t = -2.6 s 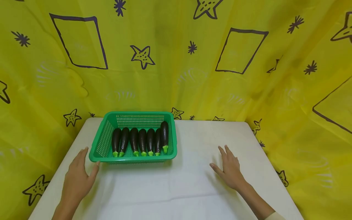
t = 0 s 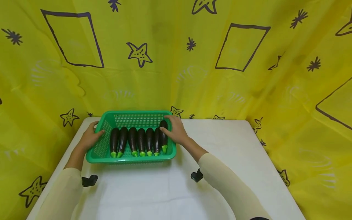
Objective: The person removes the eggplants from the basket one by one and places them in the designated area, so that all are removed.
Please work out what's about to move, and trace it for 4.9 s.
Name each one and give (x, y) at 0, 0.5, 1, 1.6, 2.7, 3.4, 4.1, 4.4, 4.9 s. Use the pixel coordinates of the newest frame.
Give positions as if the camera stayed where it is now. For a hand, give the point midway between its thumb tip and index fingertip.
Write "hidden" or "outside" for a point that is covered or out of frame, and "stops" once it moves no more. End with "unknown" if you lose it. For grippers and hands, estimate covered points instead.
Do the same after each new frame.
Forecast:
right hand: (165, 122) (160, 123) (160, 125) (160, 127) (154, 130) (155, 131) (154, 133) (155, 128) (158, 122)

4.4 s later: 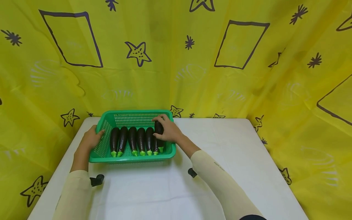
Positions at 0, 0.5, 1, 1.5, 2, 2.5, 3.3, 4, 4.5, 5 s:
dark purple eggplant: (159, 134) (160, 129) (162, 126) (171, 122) (183, 123) (186, 134) (186, 138) (186, 137) stops
right hand: (155, 128) (158, 121) (165, 115) (175, 110) (187, 112) (188, 123) (187, 129) (188, 128) (190, 122) (168, 118)

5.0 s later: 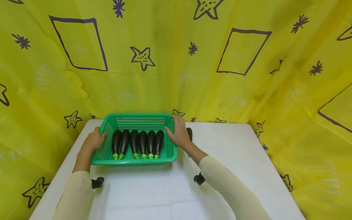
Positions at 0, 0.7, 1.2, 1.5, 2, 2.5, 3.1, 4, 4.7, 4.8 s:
right hand: (170, 122) (160, 124) (159, 129) (159, 131) (159, 133) (157, 138) (158, 138) (158, 137) (156, 133) (155, 133)

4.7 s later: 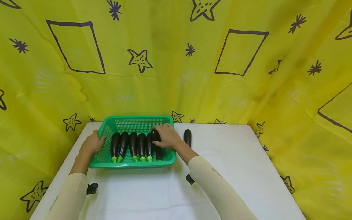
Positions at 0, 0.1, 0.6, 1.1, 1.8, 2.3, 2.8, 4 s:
dark purple eggplant: (157, 145) (157, 144) (158, 143) (157, 138) (170, 130) (181, 132) (191, 133) (196, 141)
right hand: (155, 135) (154, 135) (154, 133) (158, 125) (175, 118) (186, 119) (195, 122) (200, 129)

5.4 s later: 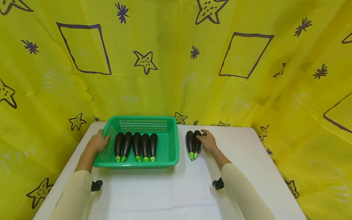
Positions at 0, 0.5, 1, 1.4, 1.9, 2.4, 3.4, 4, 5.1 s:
right hand: (202, 133) (203, 132) (203, 128) (199, 126) (188, 126) (178, 128) (157, 129) (155, 128) (153, 134)

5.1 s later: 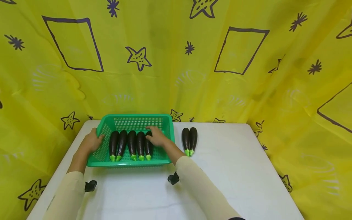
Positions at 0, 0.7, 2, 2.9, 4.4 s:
dark purple eggplant: (149, 145) (148, 146) (149, 144) (149, 144) (156, 132)
right hand: (148, 132) (147, 136) (148, 135) (148, 135) (158, 119)

